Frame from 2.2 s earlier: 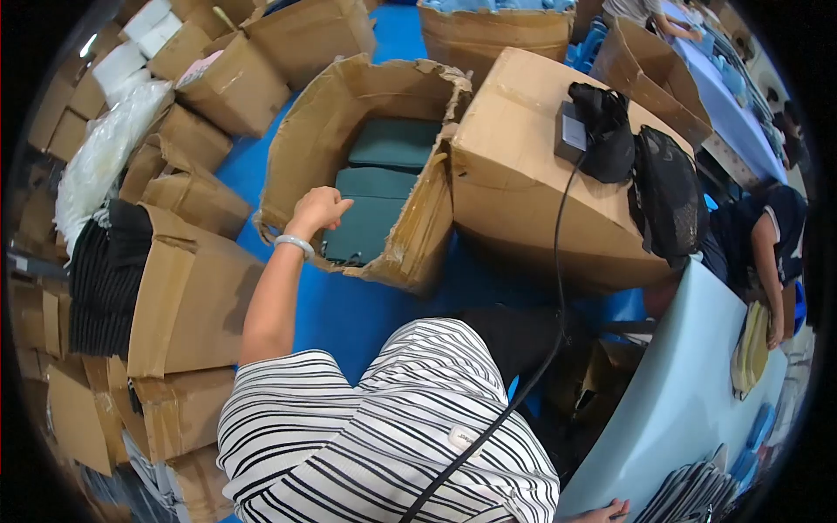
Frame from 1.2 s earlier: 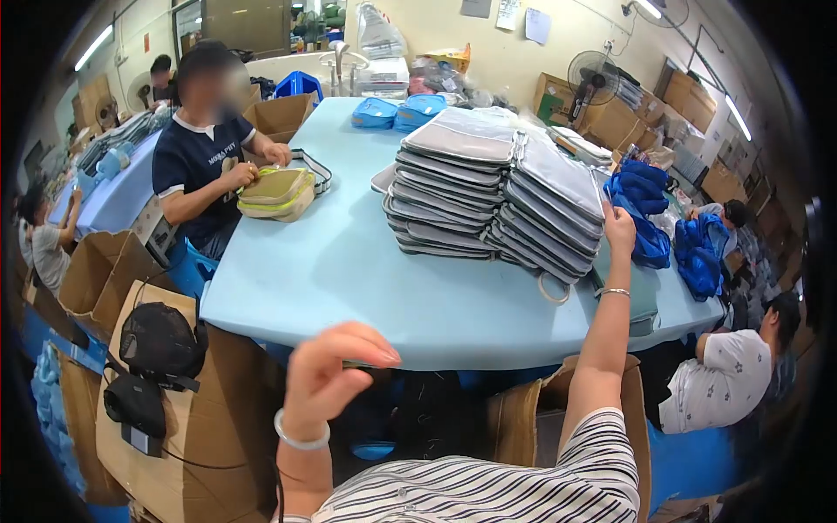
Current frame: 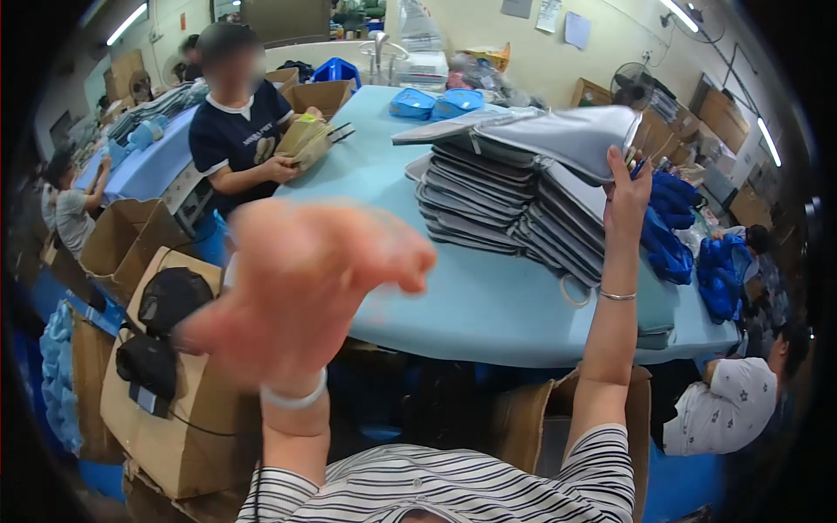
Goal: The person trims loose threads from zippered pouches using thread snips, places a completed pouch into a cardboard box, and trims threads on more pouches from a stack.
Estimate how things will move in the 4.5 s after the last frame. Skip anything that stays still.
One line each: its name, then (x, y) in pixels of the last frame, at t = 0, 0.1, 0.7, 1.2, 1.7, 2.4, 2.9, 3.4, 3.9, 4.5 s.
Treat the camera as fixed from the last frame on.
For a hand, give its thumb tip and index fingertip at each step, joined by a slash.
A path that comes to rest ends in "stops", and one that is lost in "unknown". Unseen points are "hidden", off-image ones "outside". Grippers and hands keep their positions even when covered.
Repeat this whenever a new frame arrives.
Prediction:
green zippered pouch with gray lining: (523, 132) (520, 121) (359, 261) (366, 306) (368, 304) (377, 302) (373, 303) (370, 302) stops
blue-handled thread snips: (637, 163) (635, 157) (517, 306) (490, 368) (484, 370) (488, 371) (492, 368) (494, 368) (498, 366) (502, 359)
left hand: (171, 357)/(282, 303) (348, 245)/(394, 222) (282, 318)/(271, 299) (303, 360)/(306, 351) (360, 367)/(362, 360) (359, 362)/(359, 364) (343, 368)/(337, 356) (336, 364)/(337, 365) (278, 352)/(287, 359) (252, 342)/(245, 338)
right hand: (613, 148)/(625, 148) (606, 139)/(617, 139) (494, 311)/(505, 300) (471, 378)/(477, 383) (464, 373)/(473, 376) (471, 370)/(481, 376) (476, 368)/(484, 371) (478, 366)/(485, 373) (482, 361)/(490, 367) (482, 359)/(490, 364)

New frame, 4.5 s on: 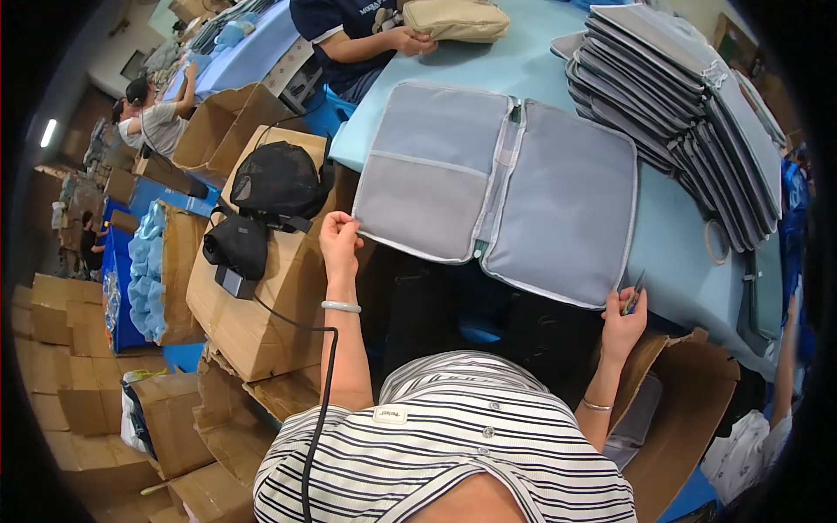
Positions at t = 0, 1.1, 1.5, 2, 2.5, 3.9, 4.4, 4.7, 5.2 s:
green zippered pouch with gray lining: (500, 187) (524, 188) (521, 198) (501, 178) (510, 180) (508, 194) (497, 197) (479, 186) (510, 197)
blue-handled thread snips: (634, 295) (605, 278) (615, 267) (598, 290) (573, 289) (632, 238) (605, 250) (604, 248) (615, 248)
left hand: (357, 219)/(349, 215) (539, 281)/(553, 262) (452, 210)/(458, 208) (505, 228)/(506, 221) (523, 236)/(521, 225) (407, 245)/(421, 232) (492, 254)/(500, 240) (490, 257)/(495, 239) (482, 242)/(491, 231)
right hand: (615, 288)/(621, 297) (582, 277)/(586, 280) (596, 264)/(596, 263) (572, 275)/(579, 285) (569, 279)/(573, 281) (620, 229)/(620, 235) (589, 246)/(597, 246) (588, 243)/(590, 242) (596, 254)/(593, 248)

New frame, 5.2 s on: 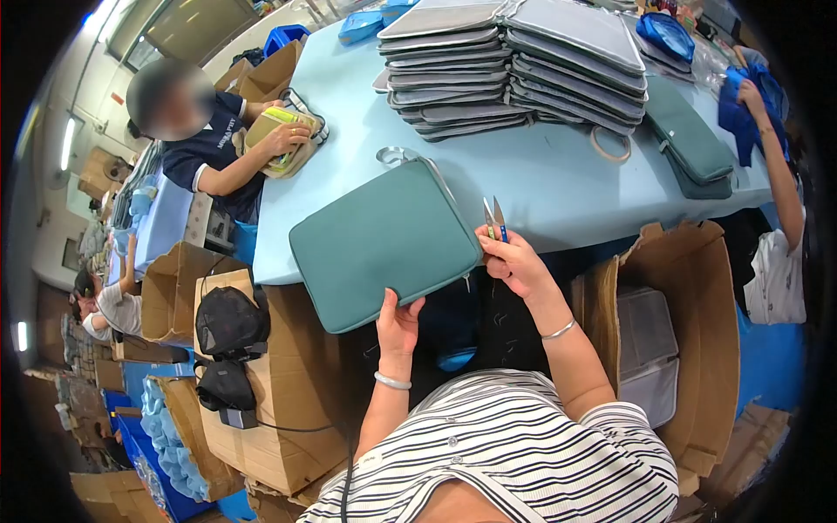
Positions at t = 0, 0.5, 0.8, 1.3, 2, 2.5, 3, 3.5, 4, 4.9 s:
green zippered pouch with gray lining: (386, 243) (379, 242) (372, 249) (375, 268) (383, 266) (389, 276) (384, 270) (376, 271) (366, 244) (388, 253)
blue-handled thread snips: (497, 224) (492, 245) (497, 250) (504, 188) (514, 210) (497, 212) (491, 203) (481, 207) (471, 265) (489, 228)
left hand: (388, 290)/(393, 277) (385, 300)/(388, 281) (399, 311)/(397, 292) (394, 328)/(394, 309) (357, 315)/(370, 292) (350, 321)/(369, 299) (346, 320)/(363, 298) (341, 324)/(351, 298) (343, 293)/(353, 282) (403, 309)/(404, 294)
right hand: (482, 241)/(479, 237) (472, 270)/(478, 270) (480, 260)/(486, 257) (487, 205)/(483, 205) (494, 222)/(491, 226) (480, 237)/(482, 233) (470, 223)/(473, 216) (469, 218)/(475, 210) (448, 277)/(459, 273) (487, 224)/(494, 220)

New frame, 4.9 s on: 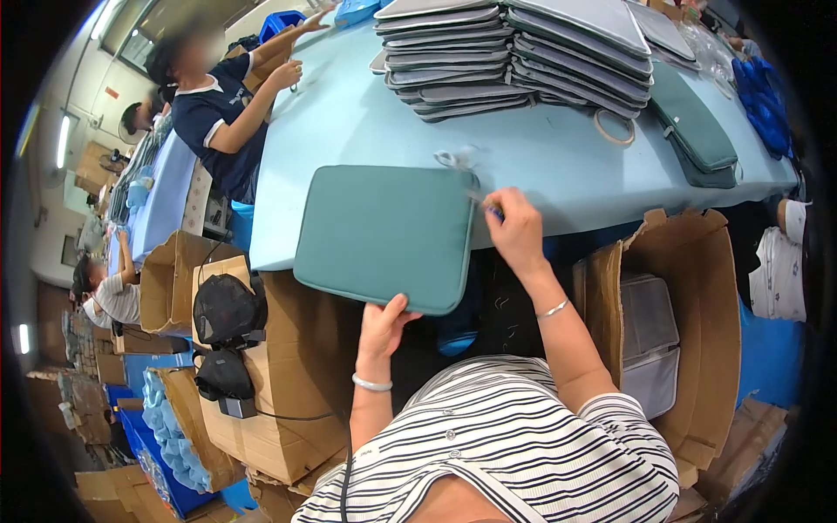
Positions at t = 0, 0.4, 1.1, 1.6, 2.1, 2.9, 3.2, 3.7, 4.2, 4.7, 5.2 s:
green zippered pouch with gray lining: (386, 235) (359, 231) (362, 228) (374, 201) (344, 203) (323, 214) (321, 216) (318, 220) stops
blue-handled thread snips: (490, 209) (465, 235) (453, 248) (471, 226) (419, 220) (318, 256) (317, 260) (313, 268) stops
left hand: (401, 293)/(402, 278) (412, 304)/(410, 276) (391, 298)/(400, 290) (354, 286)/(347, 271) (312, 268)/(313, 259) (325, 268)/(310, 252) stops
right hand: (488, 206)/(495, 202) (458, 237)/(468, 235) (448, 252)/(455, 246) (455, 228)/(464, 225) (407, 229)/(410, 215) (325, 252)/(314, 247) (326, 250)/(311, 250) (324, 253)/(307, 255) (317, 258)/(302, 259) (320, 258)/(305, 259) (323, 254)/(310, 257)

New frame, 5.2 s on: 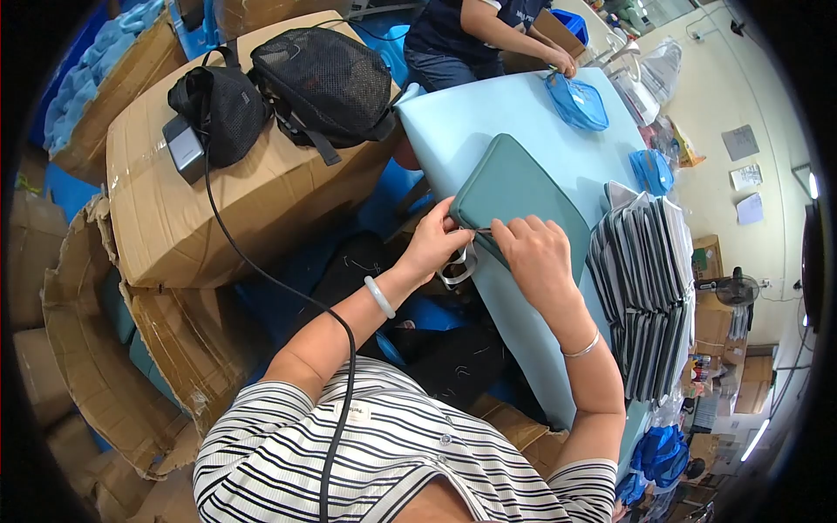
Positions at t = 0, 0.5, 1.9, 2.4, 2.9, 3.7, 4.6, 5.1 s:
blue-handled thread snips: (485, 231) (483, 232) (484, 234) (479, 233) (505, 250) (521, 281) (487, 235) (490, 232)
left hand: (473, 233)/(473, 206) (473, 234)/(473, 205) (470, 233)/(467, 206) (470, 233)/(467, 205) (467, 232)/(466, 204) (462, 226)/(457, 193) stops
right hand: (514, 244)/(504, 227) (509, 241)/(505, 237) (506, 248)/(506, 241) (505, 244)/(503, 242) (518, 261)/(516, 245) (518, 290)/(528, 271) (499, 241)/(504, 239) (502, 237)/(507, 235)

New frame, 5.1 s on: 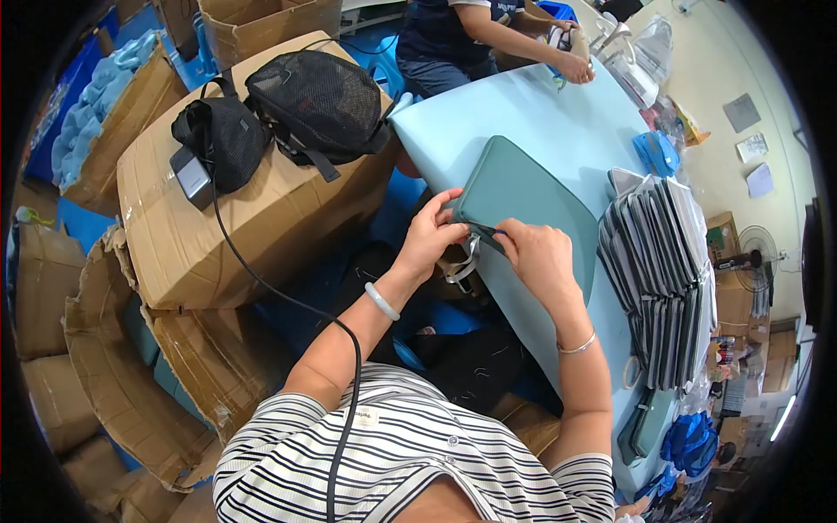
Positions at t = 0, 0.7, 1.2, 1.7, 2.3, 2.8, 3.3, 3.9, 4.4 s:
blue-handled thread snips: (489, 231) (492, 226) (498, 231) (492, 229) (493, 246) (506, 240) (486, 232) stops
left hand: (466, 227)/(461, 194) (465, 227)/(461, 193) (463, 227)/(458, 194) (462, 227)/(458, 194) (462, 226)/(457, 195) (463, 227)/(467, 217) (458, 225)/(459, 220) stops
right hand: (502, 235)/(507, 233) (501, 230)/(503, 231) (501, 234)/(506, 231) (495, 231)/(504, 232) (493, 254)/(493, 248) (506, 248)/(512, 230) (499, 237)/(498, 222) stops

